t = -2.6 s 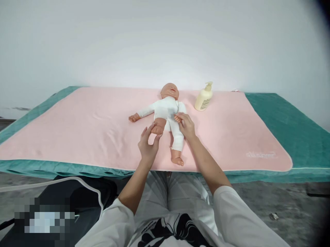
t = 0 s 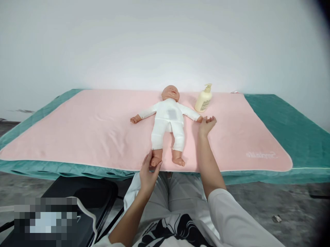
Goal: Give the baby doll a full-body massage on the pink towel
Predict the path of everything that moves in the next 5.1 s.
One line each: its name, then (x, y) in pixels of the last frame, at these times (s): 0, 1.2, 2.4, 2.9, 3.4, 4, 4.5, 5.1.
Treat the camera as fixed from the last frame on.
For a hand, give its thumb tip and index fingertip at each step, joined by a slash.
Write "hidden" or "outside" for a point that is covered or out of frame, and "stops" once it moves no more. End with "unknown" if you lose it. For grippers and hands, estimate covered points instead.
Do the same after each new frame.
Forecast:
left hand: (159, 163)/(151, 151) (133, 119)/(130, 119) unknown
right hand: (207, 116)/(213, 115) (184, 167)/(193, 156) (196, 148)/(204, 145) (190, 149)/(201, 142) (181, 134)/(191, 126) (179, 126)/(189, 119) (186, 143)/(198, 134) (185, 158)/(192, 149)

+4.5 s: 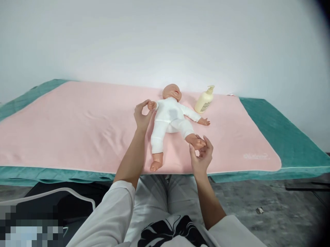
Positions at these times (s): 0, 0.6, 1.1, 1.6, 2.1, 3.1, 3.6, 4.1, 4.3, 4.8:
left hand: (154, 109)/(149, 101) (135, 113)/(131, 114) unknown
right hand: (191, 146)/(203, 136) (187, 161)/(195, 151) (187, 161)/(194, 152) (191, 146)/(200, 138) (186, 130)/(194, 122) (190, 146)/(199, 137) (186, 161)/(194, 152) (184, 161)/(191, 153) (188, 158)/(197, 149) (187, 137)/(197, 129)

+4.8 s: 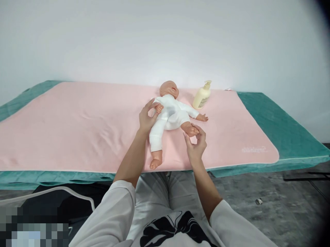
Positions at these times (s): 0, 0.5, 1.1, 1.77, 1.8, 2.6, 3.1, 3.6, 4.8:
left hand: (159, 111)/(155, 101) (164, 115)/(166, 107) (150, 107)/(142, 98) unknown
right hand: (185, 134)/(195, 126) (181, 129)/(190, 121) (185, 136)/(194, 127) (185, 159)/(191, 151) (185, 159)/(190, 151) (187, 151)/(196, 143) (182, 136)/(190, 127) (181, 138)/(190, 130) (185, 157)/(191, 149)

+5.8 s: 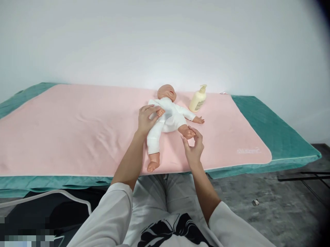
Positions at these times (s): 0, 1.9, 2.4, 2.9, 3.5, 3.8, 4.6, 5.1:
right hand: (183, 138)/(191, 128) (179, 161)/(185, 151) (181, 161)/(187, 150) (184, 145)/(191, 136) (178, 128)/(184, 119) (178, 130)/(184, 121) (183, 153)/(188, 145) (182, 160)/(185, 151)

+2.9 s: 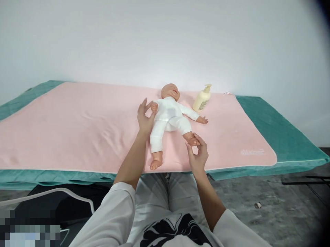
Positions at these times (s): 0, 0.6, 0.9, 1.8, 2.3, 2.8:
left hand: (156, 110)/(146, 98) (163, 117)/(166, 110) (162, 117)/(166, 110) (140, 106)/(136, 100) (135, 110)/(128, 112) (135, 110)/(124, 111)
right hand: (188, 144)/(195, 135) (182, 127)/(188, 118) (182, 129)/(188, 120) (187, 152)/(192, 144) (185, 159)/(189, 150) (185, 159)/(189, 149)

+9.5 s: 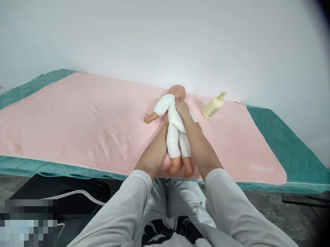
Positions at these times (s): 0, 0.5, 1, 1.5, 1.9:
right hand: (177, 96)/(179, 97) (170, 99)/(178, 98) (190, 104)/(184, 106) (187, 128)/(180, 126) (183, 129)/(179, 126)

